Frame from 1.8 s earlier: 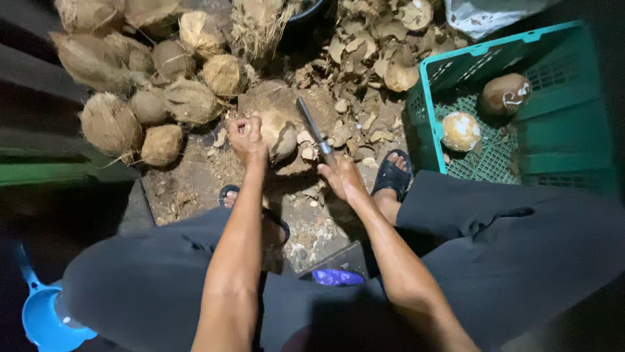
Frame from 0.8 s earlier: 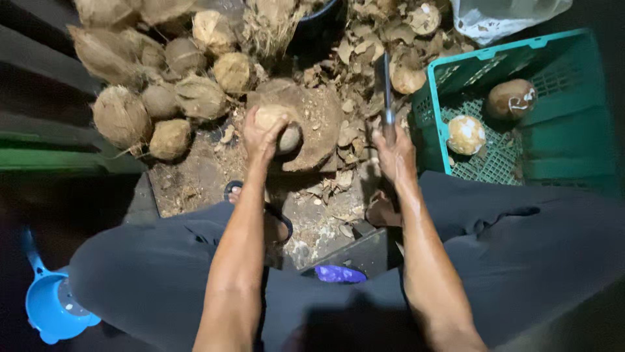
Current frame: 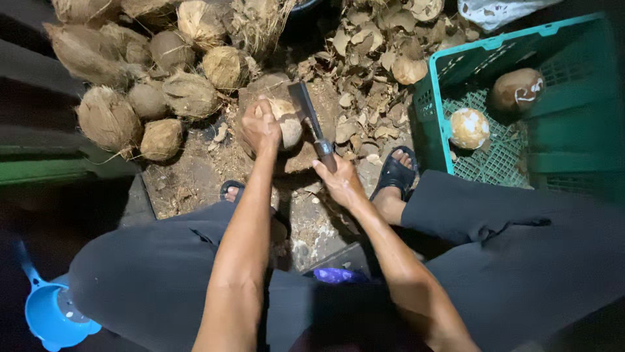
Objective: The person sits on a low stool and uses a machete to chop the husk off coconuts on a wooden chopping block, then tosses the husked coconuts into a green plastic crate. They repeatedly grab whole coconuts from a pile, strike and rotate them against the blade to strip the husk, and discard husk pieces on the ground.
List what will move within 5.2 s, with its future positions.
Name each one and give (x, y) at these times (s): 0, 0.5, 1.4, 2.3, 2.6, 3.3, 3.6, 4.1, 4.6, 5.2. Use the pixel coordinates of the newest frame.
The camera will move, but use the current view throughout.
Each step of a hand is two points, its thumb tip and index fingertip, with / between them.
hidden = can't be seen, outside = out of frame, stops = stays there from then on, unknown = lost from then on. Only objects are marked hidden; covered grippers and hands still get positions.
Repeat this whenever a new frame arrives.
machete with wooden handle: (318, 136) (319, 130) (322, 120) (320, 136) (360, 109) (321, 126) (319, 138) (325, 126) (340, 116) (317, 138)
right hand: (315, 156)/(325, 168) (315, 157)/(322, 166) (317, 152)/(327, 158) (316, 159)/(325, 164) (331, 151)/(334, 166) (317, 156)/(325, 162) (314, 159)/(323, 161) (321, 152)/(330, 161) (328, 156)/(336, 168) (318, 157)/(329, 162)

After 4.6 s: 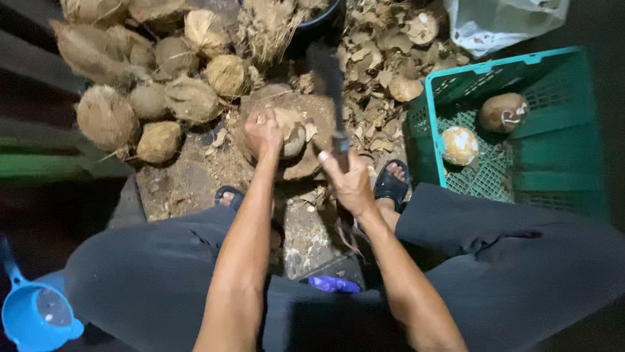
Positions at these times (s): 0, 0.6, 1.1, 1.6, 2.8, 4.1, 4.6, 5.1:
machete with wooden handle: (339, 127) (315, 148) (324, 149) (316, 150) (327, 146) (310, 147) (341, 126) (322, 147)
left hand: (269, 106)/(261, 111) (269, 105)/(258, 112) (269, 107)/(260, 111) (265, 110)/(261, 116) (269, 108)/(262, 114) (273, 107)/(257, 104) (283, 110)/(268, 113) (278, 112)/(257, 114)
right hand: (325, 165)/(333, 178) (315, 166)/(325, 172) (315, 165)/(323, 173) (312, 172)/(319, 178) (317, 167)/(327, 176) (315, 168)/(325, 171) (330, 161)/(337, 174) (315, 176)/(326, 182)

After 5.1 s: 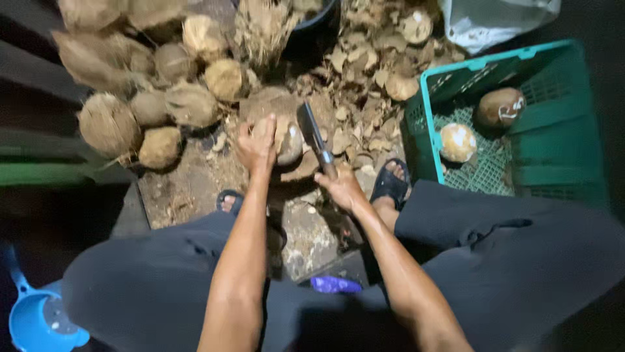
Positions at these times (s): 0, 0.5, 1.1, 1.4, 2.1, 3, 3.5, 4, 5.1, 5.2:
machete with wooden handle: (321, 149) (336, 138) (333, 128) (316, 146) (312, 150) (324, 134) (321, 140) (313, 147) stops
left hand: (276, 115)/(256, 118) (283, 135)/(261, 119) (267, 115)/(263, 117) stops
right hand: (315, 177)/(326, 184) (333, 161)/(344, 164) (321, 165)/(331, 181) (310, 169)/(321, 177) (311, 174)/(316, 182) (315, 165)/(324, 177) (316, 165)/(327, 172) (309, 172)/(321, 182) (316, 172)/(320, 168) (314, 170)/(320, 169)

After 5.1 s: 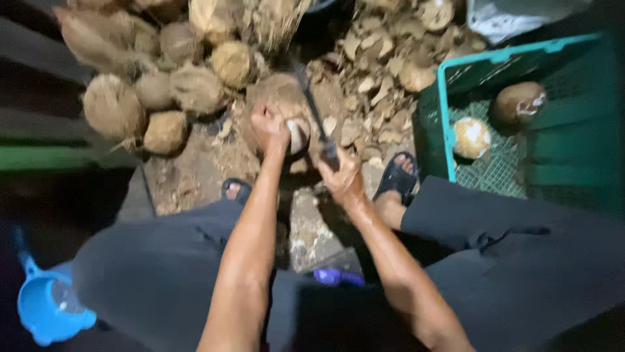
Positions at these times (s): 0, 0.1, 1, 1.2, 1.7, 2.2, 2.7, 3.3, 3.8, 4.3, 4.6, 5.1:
machete with wooden handle: (323, 135) (322, 140) (322, 147) (335, 126) (329, 133) (328, 135) (325, 143) (349, 119) (315, 140) (320, 136) (317, 140) (319, 143)
left hand: (273, 105)/(274, 109) (273, 103)/(274, 105) (272, 103)/(267, 108) (272, 106)/(269, 109) (269, 105)/(267, 106) (291, 109)/(257, 108) (277, 93)/(273, 102) (272, 98)/(272, 107) (272, 100)/(269, 106) (273, 101)/(274, 106) (273, 101)/(275, 108) (286, 104)/(275, 116)
right hand: (322, 163)/(327, 159) (321, 160)/(326, 160) (318, 162)/(326, 167) (324, 158)/(329, 166) (321, 160)/(327, 166) (322, 162)/(330, 171) (322, 164)/(332, 171) (327, 154)/(332, 171) (317, 163)/(323, 173) (316, 162)/(325, 170) stops

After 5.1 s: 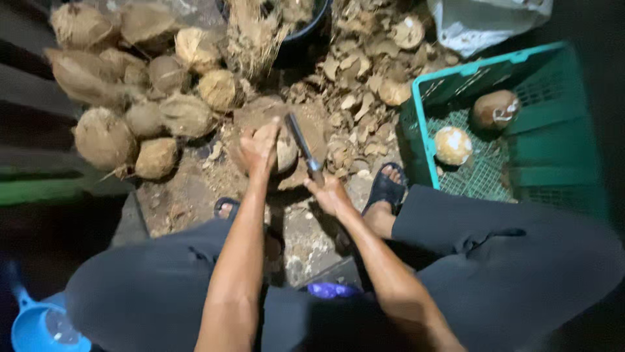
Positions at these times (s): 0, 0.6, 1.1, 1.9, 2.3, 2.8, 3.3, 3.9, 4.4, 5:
machete with wooden handle: (309, 158) (319, 145) (319, 150) (306, 153) (310, 156) (302, 161) (312, 147) (312, 147) (317, 140) (308, 157)
left hand: (274, 124)/(264, 135) (268, 120)/(262, 122) (265, 121)/(259, 122) (263, 125)/(254, 127) (266, 122)/(259, 124) (252, 129)/(249, 135) (270, 131)/(252, 132) (266, 130)/(249, 132) (266, 130)/(252, 133) (268, 139)/(239, 137)

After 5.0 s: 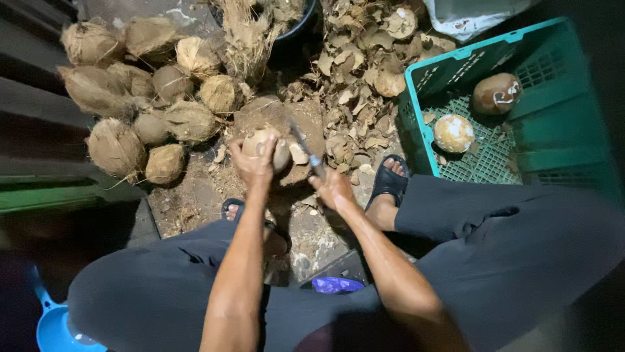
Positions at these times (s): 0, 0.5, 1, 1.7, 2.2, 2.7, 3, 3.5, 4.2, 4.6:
machete with wooden handle: (310, 154) (312, 145) (316, 144) (320, 142) (317, 146) (320, 151) (316, 150) (306, 153) (299, 154) (316, 143)
partly shelled round coconut: (265, 153) (267, 151) (272, 146) (275, 143) (277, 143) (278, 145) (278, 145) (272, 147) (258, 155) (272, 150)
left hand: (269, 138)/(241, 139) (263, 131)/(255, 128) (261, 119)/(256, 123) (265, 123)/(261, 128) (271, 122)/(265, 125) (269, 120)/(264, 128) (269, 120)/(263, 127) (267, 123)/(261, 126) (256, 131)/(248, 138) (266, 131)/(262, 130)
right hand: (312, 174)/(318, 173) (310, 169)/(320, 175) (311, 165)/(317, 176) (313, 167)/(319, 176) (313, 169)/(322, 170) (314, 171)/(323, 175) (309, 168)/(316, 173) (309, 175)/(319, 179) (300, 180)/(315, 185) (311, 168)/(321, 180)

